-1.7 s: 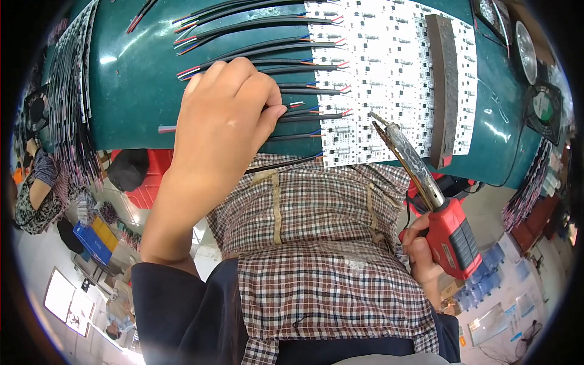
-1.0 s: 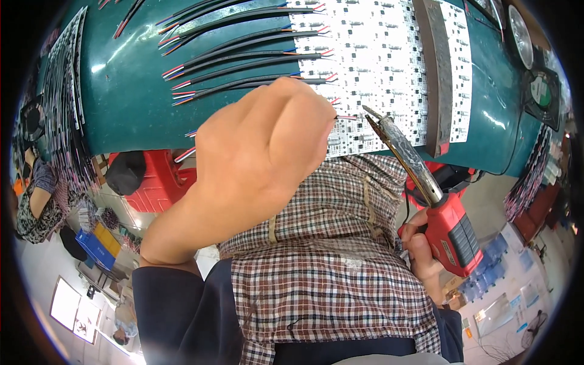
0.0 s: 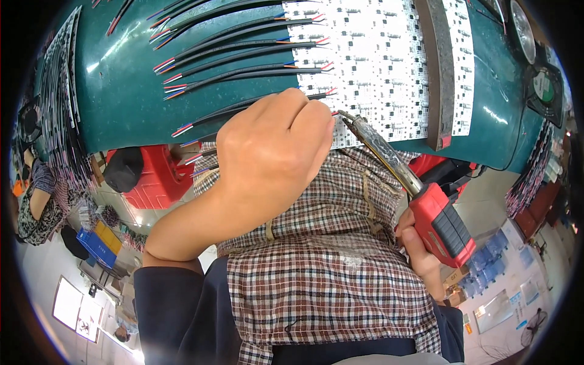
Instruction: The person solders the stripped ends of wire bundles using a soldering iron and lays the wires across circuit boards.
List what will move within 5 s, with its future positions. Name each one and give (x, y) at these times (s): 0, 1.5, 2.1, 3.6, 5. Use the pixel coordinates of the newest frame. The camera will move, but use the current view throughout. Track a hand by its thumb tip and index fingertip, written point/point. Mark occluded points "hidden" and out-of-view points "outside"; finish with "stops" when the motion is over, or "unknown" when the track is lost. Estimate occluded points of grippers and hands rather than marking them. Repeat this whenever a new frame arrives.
red soldering iron gun: (426, 200) (431, 207) (433, 207) (439, 214) (439, 217)
black wire with red and white tips: (258, 130) (256, 127) (255, 127) (250, 110) hidden
left hand: (322, 124)/(313, 128) (316, 120)/(317, 119) (316, 119)/(319, 117) (313, 121)/(320, 114) (288, 94)/(301, 92)
right hand: (394, 233)/(397, 220) (398, 237)/(400, 223) (396, 238)/(400, 225) (401, 239)/(408, 225) (404, 238)/(410, 227)

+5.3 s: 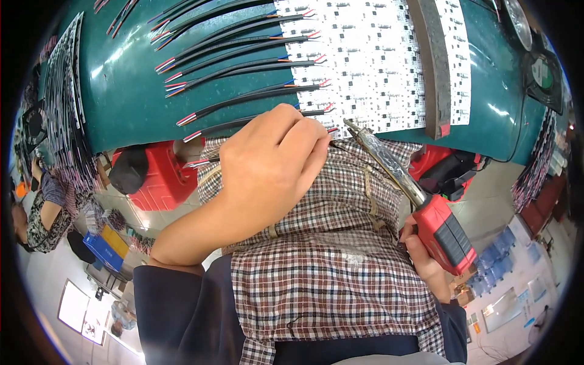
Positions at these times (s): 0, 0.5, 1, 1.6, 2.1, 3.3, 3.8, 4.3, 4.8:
red soldering iron gun: (429, 210) (425, 205) (430, 210) (425, 205) (427, 209) (444, 206) (464, 194) (471, 180) (476, 181)
black wire with red and white tips: (260, 146) (260, 143) (258, 140) (256, 136) (255, 132) hidden (259, 191) stops
left hand: (316, 139)/(315, 138) (316, 135)/(313, 137) (314, 134)/(314, 133) (315, 132)/(317, 125) (315, 130)/(316, 125) (315, 150)/(318, 138) outside outside unknown
right hand: (398, 241)/(404, 227) (393, 237)/(399, 226) (399, 240)/(404, 227) (397, 238)/(401, 226) (396, 241)/(401, 229) (411, 232)/(415, 221) (429, 219)/(435, 197) (434, 208)/(440, 183) (438, 210)/(444, 184)

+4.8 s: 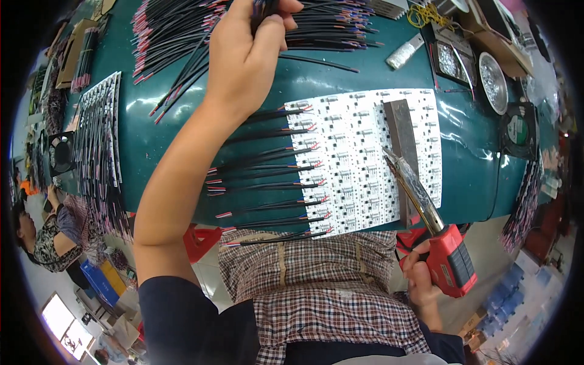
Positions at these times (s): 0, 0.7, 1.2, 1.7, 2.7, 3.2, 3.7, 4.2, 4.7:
red soldering iron gun: (443, 237) (448, 188) (425, 177) (424, 179) (425, 198) (440, 200) (443, 211) (425, 215) (426, 216)
bundle of black wires with blue and orange tips: (265, 11) (281, 85) (274, 126) (278, 135) (283, 135) (281, 133) (281, 116) (288, 154) (290, 158)
left hand: (275, 36)/(283, 15) (295, 85)/(291, 79) (309, 118)/(297, 113) (314, 127)/(301, 119) (313, 122)/(308, 117) (316, 123)/(309, 116) (304, 109)/(301, 96) (322, 146)/(310, 140) (319, 148)/(312, 147)
right hand: (410, 265)/(417, 244) (420, 232)/(426, 209) (399, 230)/(404, 207) (398, 230)/(402, 215) (397, 243)/(401, 227) (408, 238)/(414, 238) (410, 251)/(416, 240) (396, 253)/(406, 233) (391, 254)/(398, 252)

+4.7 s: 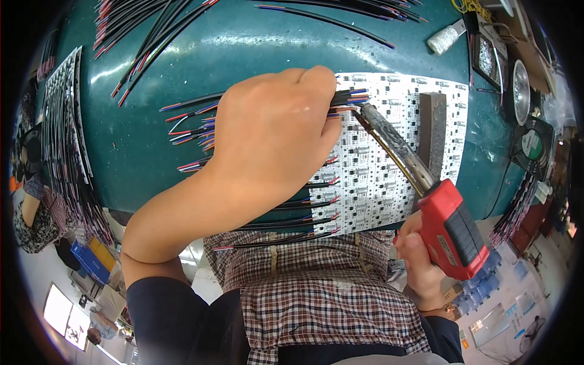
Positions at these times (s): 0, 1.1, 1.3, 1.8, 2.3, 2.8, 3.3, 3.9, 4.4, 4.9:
red soldering iron gun: (437, 197) (436, 209) (440, 207) (439, 219) (425, 213) (430, 215) (424, 215) (434, 218) (435, 224) (416, 221)
bundle of black wires with blue and orange tips: (287, 115) (292, 112) (284, 108) (280, 130) (278, 138) (282, 139) (281, 134) (281, 132) (271, 116) (274, 153)
left hand: (325, 105)/(317, 102) (324, 104)/(315, 99) (336, 104)/(322, 95) (325, 113)/(325, 99) (328, 128)/(319, 121) (325, 126)/(322, 121) (326, 124)/(320, 118) (325, 126)/(324, 115) (319, 102)/(309, 93) (326, 142)/(315, 133)
right hand: (397, 237)/(402, 232) (396, 244)/(403, 228) (401, 244)/(411, 220) (403, 251)/(410, 223) (387, 249)/(391, 236) (388, 249)/(394, 238) (396, 246)/(398, 234) (396, 249)/(396, 246) (401, 255)/(405, 237) (382, 252)/(385, 242)

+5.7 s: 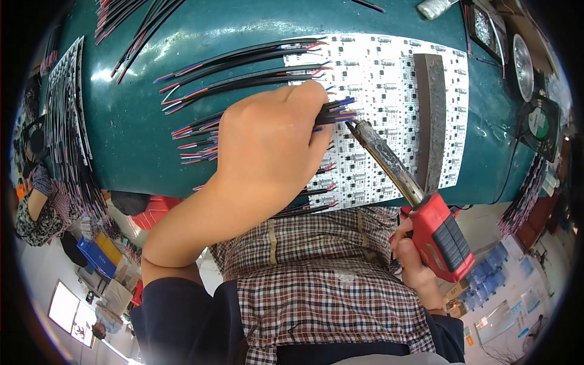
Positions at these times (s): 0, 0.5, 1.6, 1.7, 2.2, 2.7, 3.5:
red soldering iron gun: (427, 209) (419, 212) (439, 216) (434, 218) (416, 215) (421, 214) (415, 217)
bundle of black wires with blue and orange tips: (271, 131) (275, 131) (268, 124) (271, 144) (276, 153) (278, 155) (281, 151)
left hand: (324, 117)/(313, 110) (323, 127)/(312, 117) (312, 102)/(317, 87) (316, 125)/(319, 112) (318, 146)/(308, 134) (321, 136)/(311, 133) (319, 135)/(314, 131)
right hand: (390, 244)/(392, 233) (386, 243)/(389, 232) (401, 248)/(408, 223) (397, 248)/(400, 236) (384, 247)/(387, 236) stops

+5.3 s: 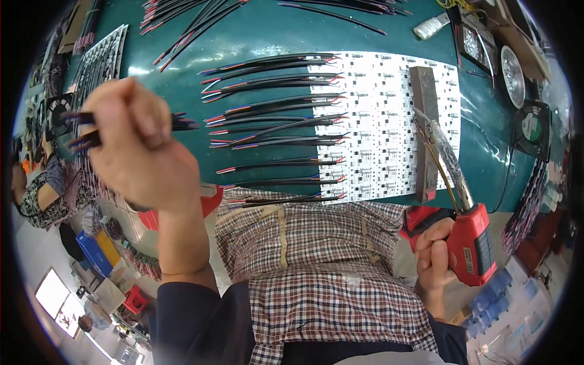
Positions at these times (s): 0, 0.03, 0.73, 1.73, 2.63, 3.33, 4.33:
red soldering iron gun: (468, 219) (468, 217) (450, 224) (415, 228) (418, 230) (429, 233) (417, 235)
bundle of black wires with blue and orange tips: (128, 128) (141, 121) (262, 107) (300, 164) (302, 158) (305, 153) (302, 174)
left hand: (122, 89)/(149, 74) (126, 92)/(150, 76) (280, 98)/(282, 92) (336, 156)/(330, 149) (337, 153)/(330, 149) (344, 146)/(337, 139) (343, 163)/(331, 162)
right hand: (432, 244)/(431, 236) (433, 243)/(431, 235) (417, 248)/(420, 240) (385, 260)/(390, 245) (387, 261)/(390, 251) (393, 259)/(395, 254) (386, 262)/(391, 254)

